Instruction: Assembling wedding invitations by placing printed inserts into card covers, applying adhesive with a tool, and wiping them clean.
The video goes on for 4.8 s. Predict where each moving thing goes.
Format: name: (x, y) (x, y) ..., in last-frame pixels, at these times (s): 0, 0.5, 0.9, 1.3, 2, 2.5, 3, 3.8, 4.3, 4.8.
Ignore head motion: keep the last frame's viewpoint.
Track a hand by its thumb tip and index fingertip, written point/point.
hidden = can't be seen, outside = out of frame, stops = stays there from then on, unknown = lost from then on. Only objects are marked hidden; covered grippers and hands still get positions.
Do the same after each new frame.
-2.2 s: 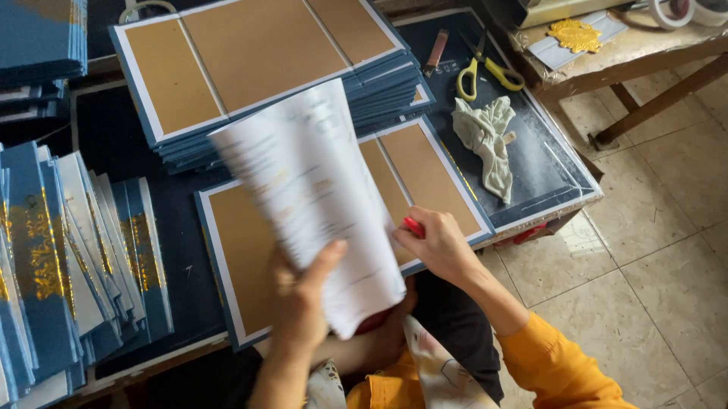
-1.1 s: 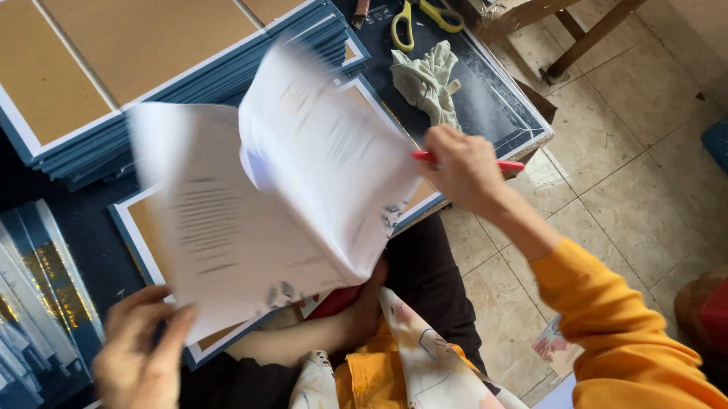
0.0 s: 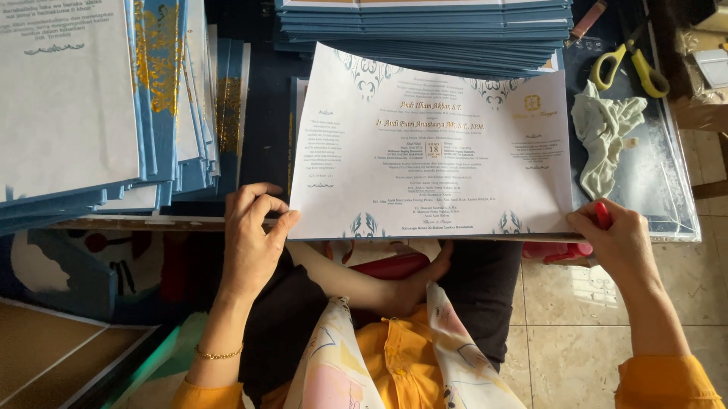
white printed invitation insert: (430, 153) (430, 164) (419, 160) (424, 162) (412, 172) (434, 163) (405, 160) stops
red pen-shaped tool: (602, 216) (597, 218) (585, 215) (592, 215) (581, 229) (606, 264) (574, 260) (573, 259) (567, 261) (611, 269)
left hand: (295, 215)/(286, 216) (299, 215)/(295, 186) (294, 208)/(283, 185) (298, 132)/(299, 107) (293, 104)/(292, 79) (517, 145)/(510, 104) (374, 145)/(346, 100) (545, 137)/(533, 87) (321, 103)/(291, 65) (494, 239)/(485, 175)
right hand: (573, 220)/(576, 227) (573, 219)/(589, 232) (572, 220)/(588, 228) (561, 222)/(575, 230) (557, 232)/(567, 234) (581, 226)/(592, 231) (550, 229)/(557, 233) (553, 225)/(556, 233) (545, 227)/(550, 237) (578, 224)/(584, 199)

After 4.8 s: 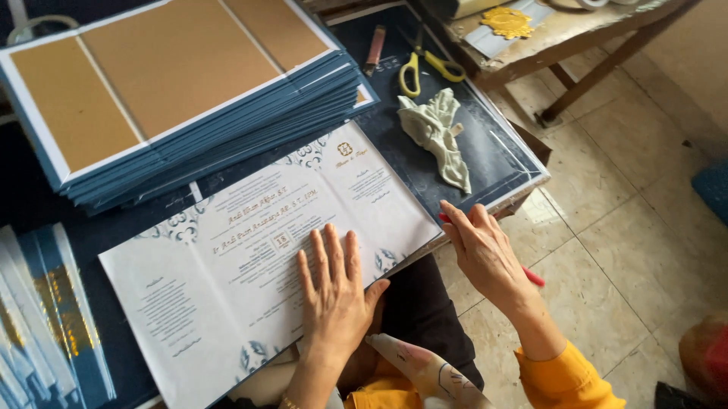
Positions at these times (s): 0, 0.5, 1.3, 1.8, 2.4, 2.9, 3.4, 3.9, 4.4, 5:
red pen-shaped tool: (491, 250) (383, 223) (353, 196) (412, 271) (426, 299) (380, 199) (393, 126) (428, 198) (400, 220) (322, 333)
pale green wiping cloth: (436, 132) (436, 132) (436, 132) (436, 132) (436, 132) (436, 132) (422, 96) (414, 110) stops
left hand: (389, 279)/(349, 230) (397, 268)/(346, 229) (356, 264)/(342, 230) (354, 259)/(342, 229) (353, 253)/(340, 226) (353, 263)/(346, 229) (353, 265)/(348, 231) (352, 262)/(345, 228) (311, 290)/(280, 258) (237, 286)/(199, 261)
right hand: (448, 226)/(443, 201) (340, 177)/(343, 179) (315, 145)/(321, 151) (378, 236)/(370, 219) (395, 263)/(390, 253) (350, 197)/(325, 183) (359, 127)/(353, 130) (399, 213)/(380, 210) (370, 230)/(352, 227) (295, 302)/(281, 275)

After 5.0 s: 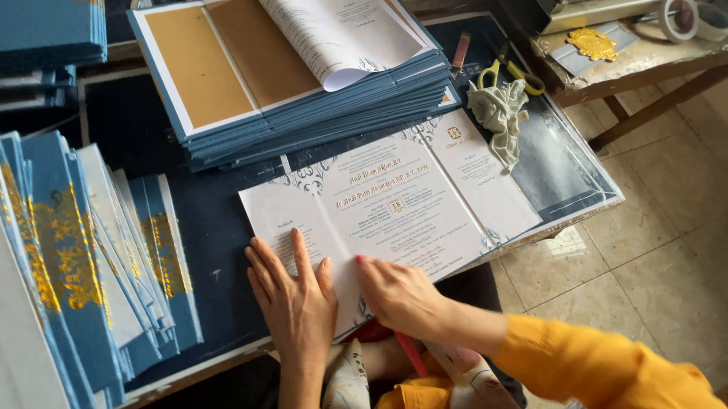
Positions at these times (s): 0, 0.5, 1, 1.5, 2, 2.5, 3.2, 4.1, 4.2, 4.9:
red pen-shaped tool: (394, 320) (380, 322) (326, 218) (362, 292) (394, 350) (493, 206) (510, 230) (371, 148) (384, 207) (334, 254)
pale green wiping cloth: (499, 116) (499, 116) (499, 116) (499, 116) (499, 116) (499, 116) (490, 206) (368, 140) (372, 184) (313, 231)
left hand: (324, 261)/(293, 232) (312, 265)/(288, 235) (316, 266)/(290, 237) (316, 262)/(290, 235) (316, 264)/(293, 235) (328, 276)/(282, 243) (462, 279)/(436, 226) (441, 291)/(445, 274) (438, 293)/(442, 279) (396, 299)/(387, 288)
right hand: (368, 286)/(358, 258) (349, 280)/(342, 248) (300, 173)/(304, 173) (335, 247)/(328, 221) (364, 314)/(361, 283) (470, 202)/(465, 178) (476, 233)/(472, 223) (344, 155)/(341, 144) (357, 204)/(349, 201) (306, 260)/(279, 250)

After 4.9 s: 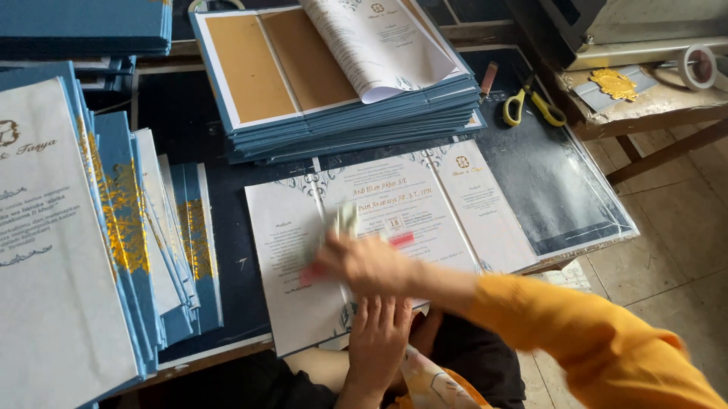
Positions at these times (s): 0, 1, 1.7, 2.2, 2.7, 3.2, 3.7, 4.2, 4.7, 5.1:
red pen-shaped tool: (359, 257) (391, 176) (507, 282) (400, 328) (577, 174) (556, 249) (513, 184) (467, 151) (470, 234) (416, 217)
pale green wiping cloth: (341, 233) (386, 170) (489, 255) (373, 291) (549, 172) (518, 131) stops
left hand: (413, 308)/(405, 296) (428, 307)/(415, 275) (338, 262)/(314, 231) (345, 258)/(313, 229) (336, 256)/(312, 230) (352, 255)/(317, 224) (344, 253)/(312, 227) (340, 253)/(314, 225) (339, 257)/(313, 226) (322, 263)/(306, 238)
right hand: (332, 260)/(308, 247) (366, 175)/(345, 142) (490, 273)/(479, 255) (371, 314)/(375, 317) (526, 157)/(558, 111) (544, 260)/(506, 230) (482, 184)/(474, 180) (441, 154)/(439, 159) (448, 242)/(424, 236) (391, 224)/(370, 216)

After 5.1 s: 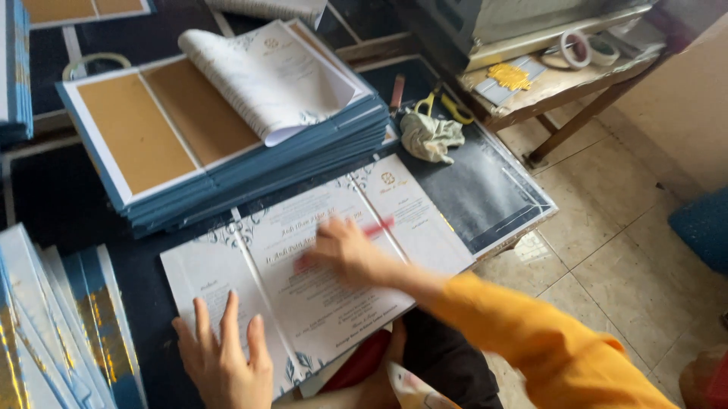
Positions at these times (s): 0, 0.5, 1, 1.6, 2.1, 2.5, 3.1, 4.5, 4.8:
red pen-shaped tool: (346, 244) (245, 228) (221, 267) (356, 271) (469, 251) (301, 261) (363, 338) (472, 166) (475, 169)
right hand: (323, 256)/(298, 255) (214, 245)/(197, 242) (181, 289)/(164, 278) (334, 261)/(310, 246) (424, 244)/(421, 223) (277, 269)/(255, 257) (340, 341)/(318, 323) (446, 151)/(447, 140) (448, 154)/(449, 144)

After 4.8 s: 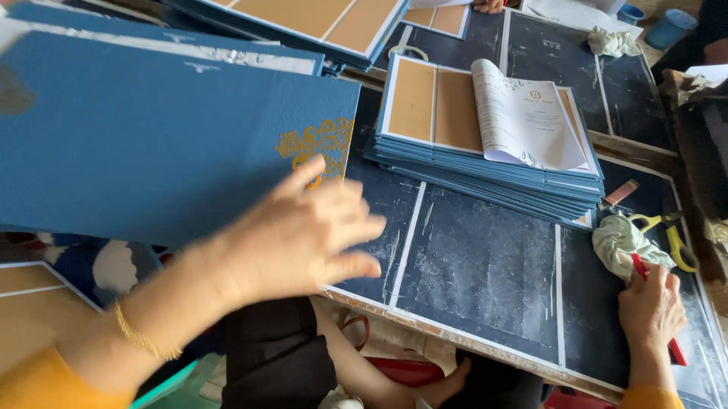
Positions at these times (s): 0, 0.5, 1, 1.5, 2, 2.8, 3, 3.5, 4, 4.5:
red pen-shaped tool: (659, 310) (656, 309) (655, 304) (658, 303) (661, 305) (607, 342) (520, 361) (544, 288) (601, 297) hidden
blue card cover with brown lining: (483, 114) (483, 114) (483, 114) (483, 114) (488, 165) (497, 259) stops
white printed invitation insert: (526, 119) (526, 119) (526, 119) (526, 119) (526, 119) (526, 119) (533, 171) (488, 117) (567, 192) (587, 317)
left hand: (379, 273)/(373, 239) (368, 211)/(387, 204) (429, 154)/(452, 140) (447, 152)/(447, 153) unknown
right hand: (637, 275)/(645, 268) (634, 274)/(643, 267) (634, 271)/(642, 266) (635, 270)/(645, 264) (642, 267)/(649, 259) (577, 306)/(575, 296) (477, 340)/(473, 322) (525, 281)/(532, 289) (569, 289)/(583, 305) (581, 321)/(583, 309)

